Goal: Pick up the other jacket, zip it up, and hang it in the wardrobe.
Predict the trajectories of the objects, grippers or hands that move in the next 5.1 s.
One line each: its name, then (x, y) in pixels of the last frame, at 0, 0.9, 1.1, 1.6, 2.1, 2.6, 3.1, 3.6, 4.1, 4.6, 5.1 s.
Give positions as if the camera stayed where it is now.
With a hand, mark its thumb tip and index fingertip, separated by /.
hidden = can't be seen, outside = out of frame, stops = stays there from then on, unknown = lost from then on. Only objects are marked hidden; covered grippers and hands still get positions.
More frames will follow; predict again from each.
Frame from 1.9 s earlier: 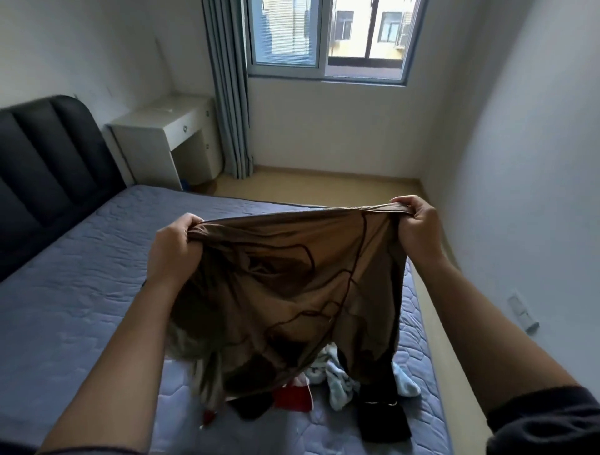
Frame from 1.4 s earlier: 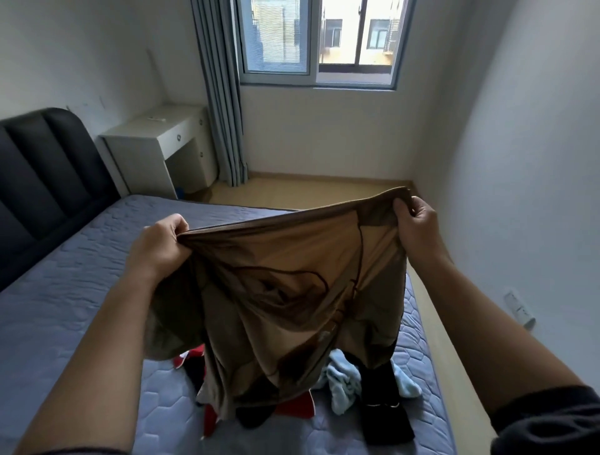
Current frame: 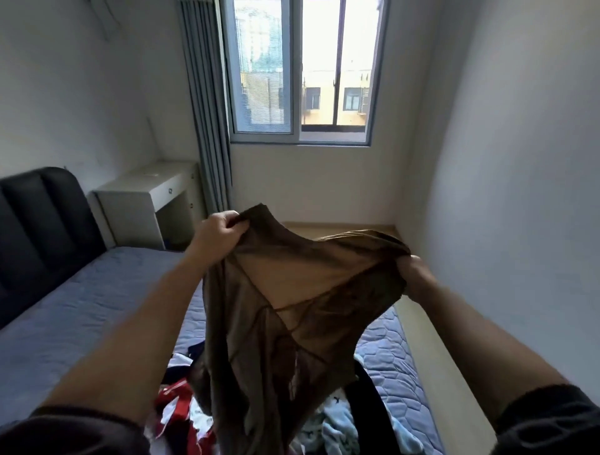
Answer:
khaki zip-up jacket: (286, 324) (314, 339) (306, 339) (294, 344) (305, 378) (318, 375) (314, 414) (314, 414) (314, 414) (309, 411) (313, 400)
left hand: (252, 224)/(248, 230) (304, 239)/(318, 239) (300, 237)/(314, 234) (279, 240)/(291, 241) (251, 301)/(249, 314) (280, 258)/(288, 257) (294, 363)/(288, 359) outside outside outside outside
right hand: (393, 259)/(384, 264) (342, 305)/(334, 311) (321, 330)/(317, 323) (316, 308)/(313, 317) (367, 278)/(367, 293) (349, 256)/(341, 257) (338, 366)/(340, 358) outside outside outside outside

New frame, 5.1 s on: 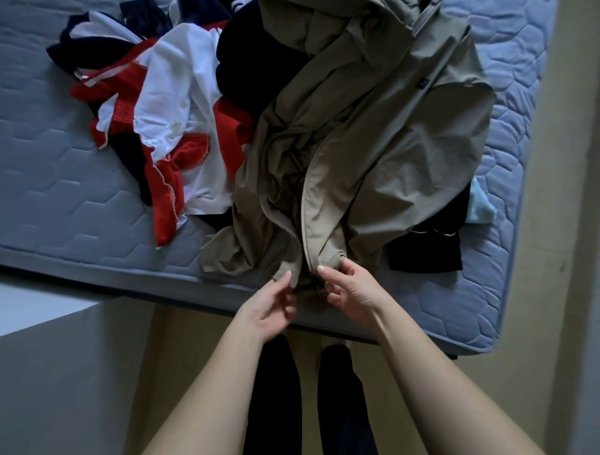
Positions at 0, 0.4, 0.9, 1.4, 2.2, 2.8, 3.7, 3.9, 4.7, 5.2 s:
left hand: (297, 273)/(287, 278) (324, 263)/(318, 255) (322, 251)/(315, 245) (327, 255)/(322, 248) (337, 262)/(336, 259) (320, 263)/(312, 283) (310, 278)/(313, 288) (309, 280)/(309, 288) (319, 275)/(310, 289) (315, 265)/(304, 281)
right hand: (314, 270)/(320, 264) (342, 271)/(338, 261) (341, 266)/(340, 255) (342, 261)/(347, 254) (345, 254)/(351, 250) (320, 288)/(331, 289) (318, 274)/(331, 281) (315, 276)/(328, 282) (330, 278)/(335, 293) (324, 297)/(335, 304)

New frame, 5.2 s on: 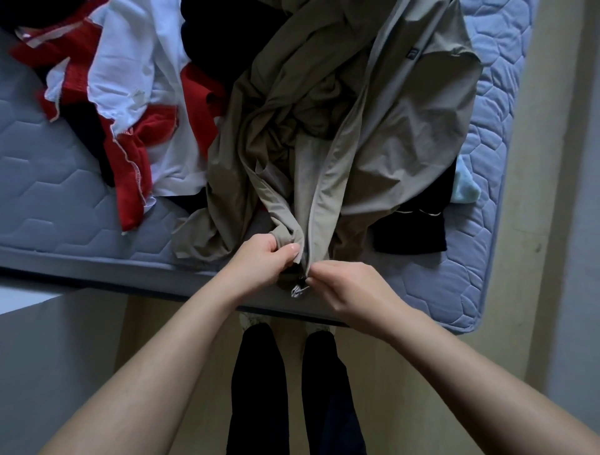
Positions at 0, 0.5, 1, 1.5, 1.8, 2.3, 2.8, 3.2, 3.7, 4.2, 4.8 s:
left hand: (296, 245)/(284, 262) (293, 258)/(300, 270) (319, 253)/(323, 266) (306, 241)/(313, 249) (307, 240)/(312, 249) (309, 235)/(312, 240) (312, 242)/(320, 252) (312, 247)/(319, 257) (306, 240)/(307, 249) (303, 231)/(305, 231) (309, 228)/(313, 227)
right hand: (305, 278)/(318, 286) (324, 275)/(314, 287) (308, 290)/(318, 295) (308, 296)/(315, 305) (317, 272)/(326, 252) (322, 268)/(318, 267) (322, 270)/(315, 278) (319, 286)/(308, 290) (326, 255)/(314, 249) (321, 254)/(315, 245) (322, 249)/(315, 243)

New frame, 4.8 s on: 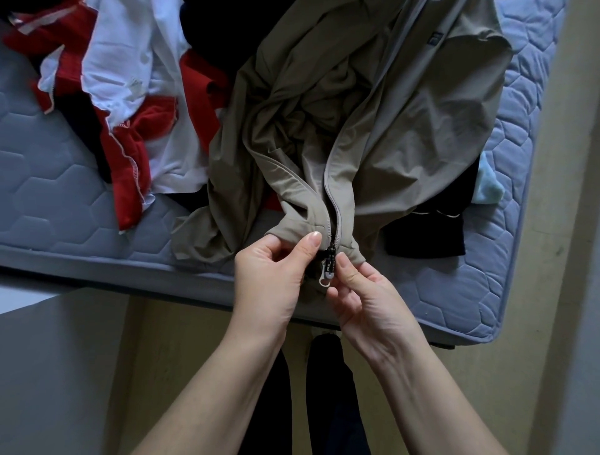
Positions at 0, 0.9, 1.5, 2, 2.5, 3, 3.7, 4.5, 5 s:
khaki zip-up jacket: (352, 113) (353, 116) (350, 117) (348, 123) (348, 121) (347, 109) (344, 94) (379, 89) (381, 92)
left hand: (317, 233)/(322, 233) (324, 245)/(324, 260) (311, 254)/(295, 287) (323, 283)/(294, 304) (295, 297)/(290, 310) (335, 220)/(319, 204) (340, 168)/(324, 160) (386, 124)/(361, 119) (367, 14)/(376, 18)
right hand: (332, 259)/(324, 250) (333, 257)/(328, 254) (333, 276)/(349, 286) (352, 266)/(347, 268) (363, 176)/(365, 182) (353, 164)/(355, 169) (394, 42)/(394, 55) (445, 19)/(447, 35) (463, 6)/(463, 25)

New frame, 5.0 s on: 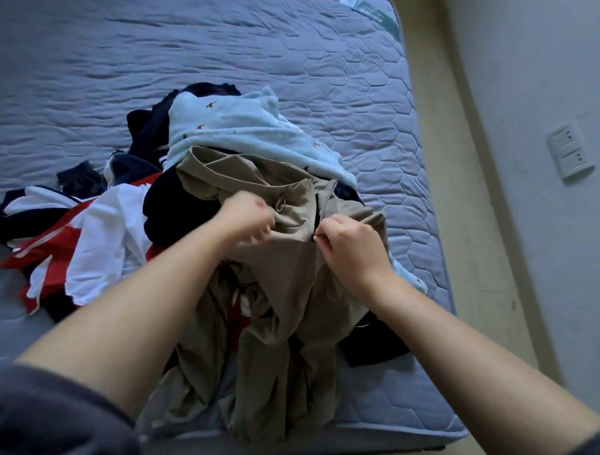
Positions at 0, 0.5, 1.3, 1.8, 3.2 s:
left hand: (268, 225)/(274, 227) (280, 188)/(301, 191) unknown
right hand: (316, 230)/(323, 234) (325, 260)/(322, 258) (350, 185)/(247, 115) unknown

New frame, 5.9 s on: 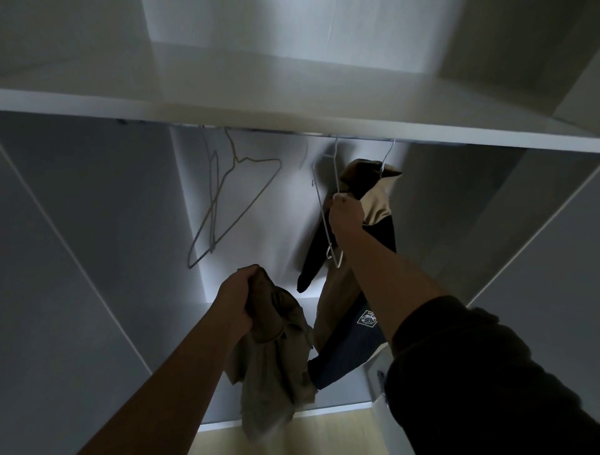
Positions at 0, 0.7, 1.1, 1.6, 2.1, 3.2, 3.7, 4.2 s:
khaki zip-up jacket: (270, 352) (298, 438) outside outside outside outside outside (358, 436)
white wire hanger: (330, 206) (414, 363) outside outside outside outside (494, 415) (380, 322)
left hand: (262, 271)/(265, 276) (319, 319)/(328, 329) (416, 409)/(420, 421) (507, 453)/outside (433, 394)/(459, 424) (471, 447)/(476, 434) outside/(475, 441) (385, 379)/(382, 396)
right hand: (339, 199)/(332, 205) (437, 337)/(427, 358) outside outside outside outside (482, 377)/(472, 393) (376, 301)/(379, 312)

